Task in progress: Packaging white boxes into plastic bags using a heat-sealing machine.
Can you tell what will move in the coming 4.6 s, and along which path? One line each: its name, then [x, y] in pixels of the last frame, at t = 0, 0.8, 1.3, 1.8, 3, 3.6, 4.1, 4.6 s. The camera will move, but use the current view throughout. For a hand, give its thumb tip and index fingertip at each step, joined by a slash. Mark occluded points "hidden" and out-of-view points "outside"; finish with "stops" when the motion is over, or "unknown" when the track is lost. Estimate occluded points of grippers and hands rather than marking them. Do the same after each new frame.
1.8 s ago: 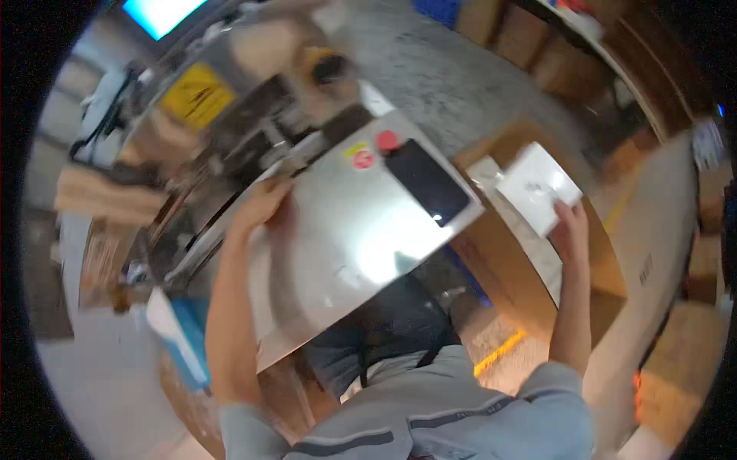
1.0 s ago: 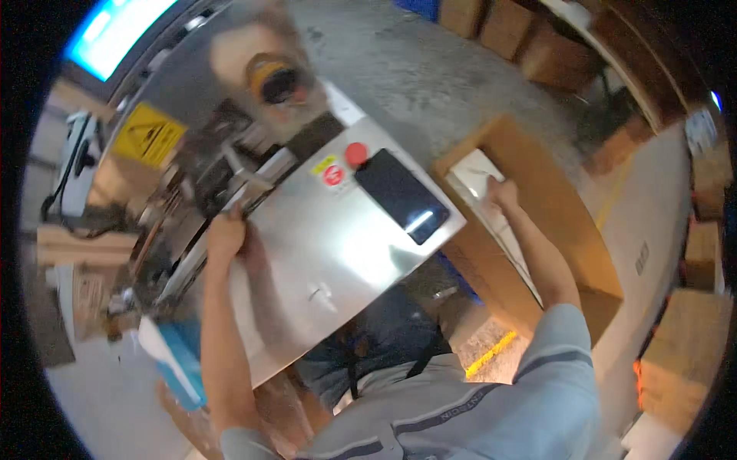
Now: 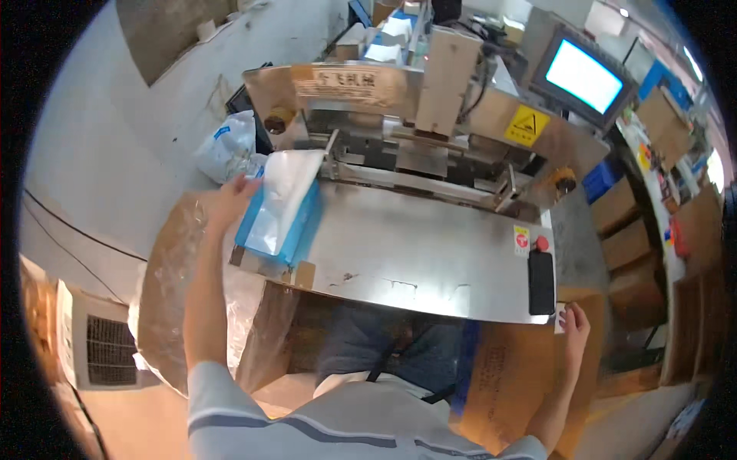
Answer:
clear plastic bag: [282, 198] [419, 287] [409, 332] [409, 326] [404, 201] [407, 210] [409, 205] [414, 202]
left hand: [256, 186]/[249, 180] [396, 278]/[402, 271] [398, 306]/[395, 300] [397, 319]/[397, 317] [409, 168]/[400, 160] [419, 281]/[407, 251] [412, 276]/[397, 245] [405, 269]/[382, 238]
right hand: [573, 312]/[572, 305] [429, 287]/[442, 262] [424, 323]/[431, 319] [428, 332]/[429, 331] [428, 182]/[430, 166] [422, 189]/[432, 166] [428, 171]/[436, 154] [442, 170]/[449, 151]

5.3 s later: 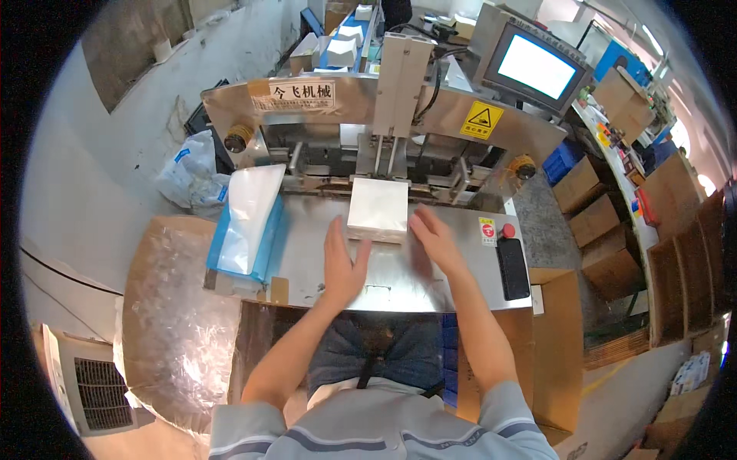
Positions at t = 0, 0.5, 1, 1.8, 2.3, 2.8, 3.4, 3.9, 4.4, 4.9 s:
white box: [378, 208] [401, 224] [421, 257] [565, 303] hidden hidden hidden hidden hidden hidden
clear plastic bag: [378, 208] [401, 223] [419, 257] [563, 304] hidden hidden hidden hidden hidden hidden
clear plastic bag: hidden hidden hidden hidden hidden hidden [241, 216] [380, 306] [398, 327] [390, 310]
left hand: [371, 243]/[341, 220] [400, 259]/[390, 231] [453, 282]/[445, 238] [312, 221]/[315, 224] [198, 228]/[199, 219] [211, 253]/[205, 233] [224, 194]/[216, 192] [376, 308]/[379, 300] [385, 315]/[392, 290] [367, 291]/[362, 291]
right hand: [415, 221]/[420, 208] [430, 230]/[423, 225] [425, 278]/[449, 249] [564, 316]/[565, 314] [501, 319]/[497, 324] [540, 318]/[536, 316] [554, 298]/[553, 290] [407, 305]/[404, 294] [408, 324]/[412, 318] [425, 312]/[424, 313]

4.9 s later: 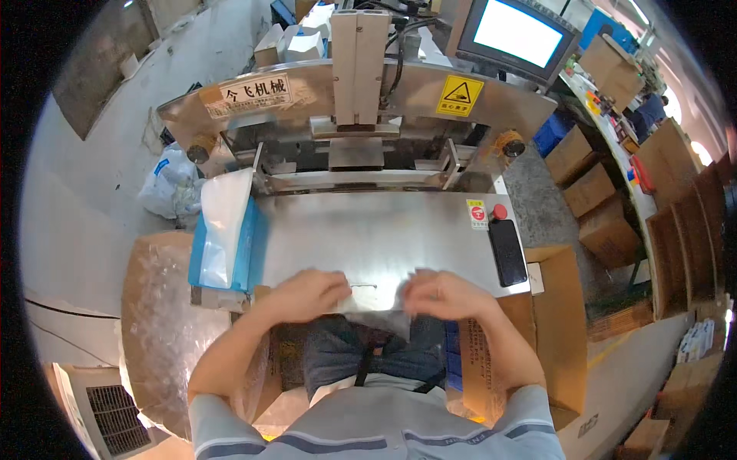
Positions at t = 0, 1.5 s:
clear plastic bag: [377, 310] [360, 203]
left hand: [350, 294]/[347, 293] [384, 276]/[366, 247]
right hand: [414, 310]/[414, 310] [368, 173]/[370, 149]

